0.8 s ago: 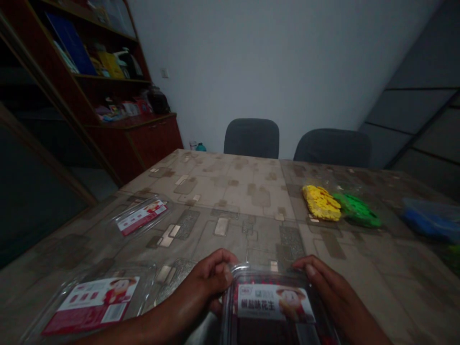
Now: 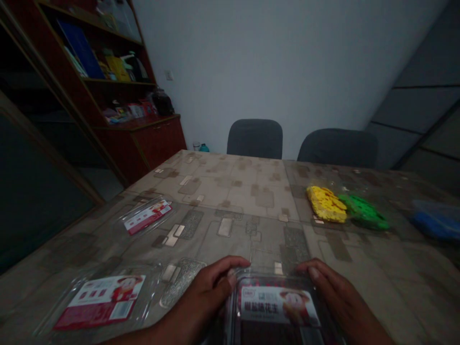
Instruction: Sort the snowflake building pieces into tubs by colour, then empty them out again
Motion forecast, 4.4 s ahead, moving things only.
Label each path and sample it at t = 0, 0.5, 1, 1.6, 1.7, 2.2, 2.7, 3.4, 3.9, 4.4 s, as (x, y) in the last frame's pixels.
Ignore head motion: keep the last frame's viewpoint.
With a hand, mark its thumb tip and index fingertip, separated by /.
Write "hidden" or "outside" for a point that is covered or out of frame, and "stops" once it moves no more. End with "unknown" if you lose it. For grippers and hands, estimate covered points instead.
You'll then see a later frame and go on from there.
clear tub of red snowflake pieces: (280, 325) (285, 329) (282, 330) (285, 334) (285, 334) (276, 332) (272, 330) (275, 326) (280, 333) (287, 337)
clear lid with peanut label in large characters: (280, 315) (283, 319) (280, 322) (282, 323) (282, 322) (276, 317) (274, 312) (275, 308) (276, 317) (280, 303)
left hand: (240, 275)/(249, 270) (249, 316)/(267, 279) (249, 320)/(268, 287) (250, 323)/(267, 288) (247, 322)/(264, 285) (240, 313)/(262, 276) (249, 329)/(248, 262) (240, 259)/(239, 236) (242, 263)/(245, 246) (249, 254)/(254, 245)
right hand: (309, 265)/(297, 279) (306, 268)/(297, 281) (306, 305)/(292, 270) (310, 341)/(291, 278) outside/(291, 278) (297, 320)/(273, 287) (300, 309)/(271, 286) (297, 315)/(286, 274) (313, 284)/(294, 266) (309, 265)/(294, 263)

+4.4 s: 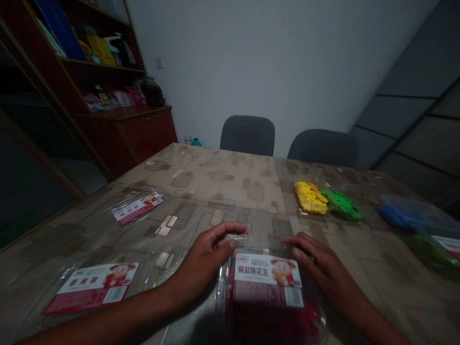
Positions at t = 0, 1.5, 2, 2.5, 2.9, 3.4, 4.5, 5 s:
clear tub of red snowflake pieces: (272, 307) (266, 305) (267, 309) (265, 309) (265, 303) (274, 289) (277, 283) (278, 283)
clear lid with peanut label in large characters: (267, 280) (265, 275) (265, 280) (265, 284) (265, 287) (273, 250) (285, 227) (281, 234)
left hand: (241, 239)/(245, 232) (237, 235)/(239, 231) outside/(230, 251) outside/(231, 246) outside/(228, 243) (255, 334)/(234, 225) (255, 322)/(236, 216) (253, 320)/(238, 221)
right hand: (293, 248)/(280, 247) (307, 314)/(273, 287) unknown

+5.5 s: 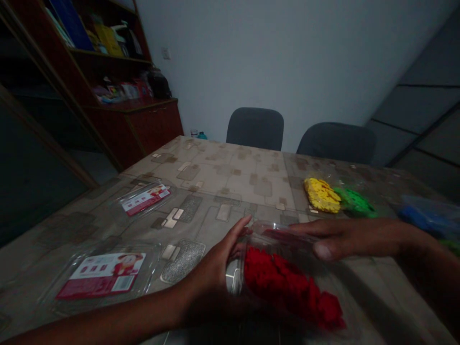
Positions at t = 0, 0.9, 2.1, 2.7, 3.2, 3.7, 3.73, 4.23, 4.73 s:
clear tub of red snowflake pieces: (287, 286) (285, 289) (278, 309) (278, 309) (278, 309) (278, 309) (278, 309) (278, 311) (279, 304)
clear lid with peanut label in large characters: (293, 240) (289, 251) (273, 291) (272, 287) (279, 297) stops
left hand: (265, 322)/(246, 220) (253, 335)/(244, 224) (224, 305)/(244, 245) (254, 338)/(274, 267) outside/(275, 268) outside/(274, 264) outside/(274, 263) (248, 265)/(244, 246) (251, 260)/(239, 262)
right hand: (317, 255)/(277, 241) (313, 273)/(274, 240) (277, 292)/(262, 275) (297, 304)/(276, 275) (312, 312)/(300, 271) (335, 302)/(316, 269) (334, 302)/(315, 268) (329, 298)/(314, 273) (326, 275)/(311, 262)

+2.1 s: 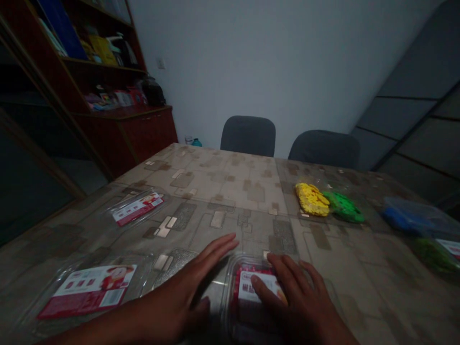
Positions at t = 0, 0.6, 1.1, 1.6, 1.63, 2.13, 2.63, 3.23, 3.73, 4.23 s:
left hand: (218, 314)/(238, 251) outside/(268, 272) outside/(268, 273) outside/(267, 268) outside/(267, 268) (241, 271)/(238, 252) (245, 266)/(234, 268) (238, 272)/(232, 269) (242, 266)/(234, 272) (241, 270)/(234, 274)
right hand: (271, 298)/(256, 281) (291, 309)/(269, 280) (305, 315)/(293, 275) (325, 303)/(308, 272) (325, 303)/(307, 272) (321, 301)/(307, 276) (317, 277)/(304, 266) (299, 252)/(288, 265) (297, 248)/(289, 265) (296, 247)/(288, 264)

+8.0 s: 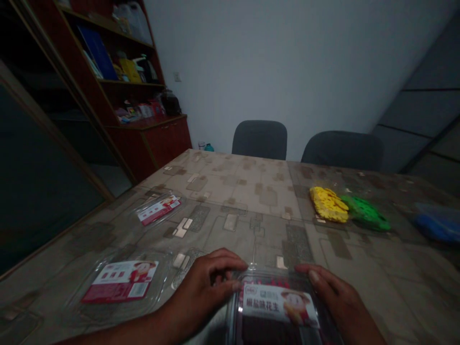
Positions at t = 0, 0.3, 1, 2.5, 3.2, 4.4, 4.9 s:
clear tub of red snowflake pieces: (280, 321) (281, 322) (282, 324) (287, 331) stops
left hand: (245, 282)/(248, 275) (244, 283)/(250, 264) (279, 331)/(297, 301) (294, 335)/(304, 306) (293, 335)/(301, 303) (298, 338)/(302, 300) (292, 333)/(301, 299)
right hand: (308, 269)/(294, 274) (307, 267)/(294, 273) (324, 266)/(302, 271) (333, 285)/(334, 316) (333, 283)/(327, 312) (328, 285)/(329, 309) (333, 281)/(325, 305)

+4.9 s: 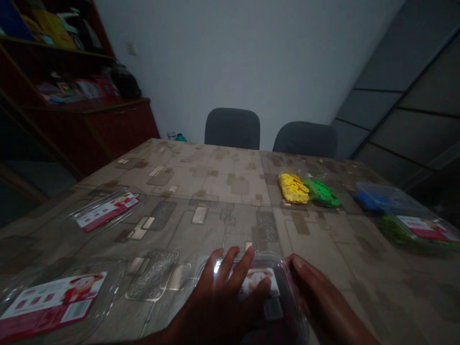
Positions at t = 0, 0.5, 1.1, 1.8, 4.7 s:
clear lid with peanut label in large characters: (248, 294) (247, 294) (246, 293) (243, 291) (76, 237)
clear lid with red and white label: (49, 303) (49, 303) (49, 303) (49, 303) (85, 324)
left hand: (257, 311)/(265, 278) (261, 315)/(266, 276) (258, 309)/(261, 276) (216, 340)/(232, 257) outside/(42, 332)
right hand: (292, 258)/(285, 279) (285, 264)/(282, 279) (286, 262)/(282, 280) (283, 264)/(279, 273) unknown

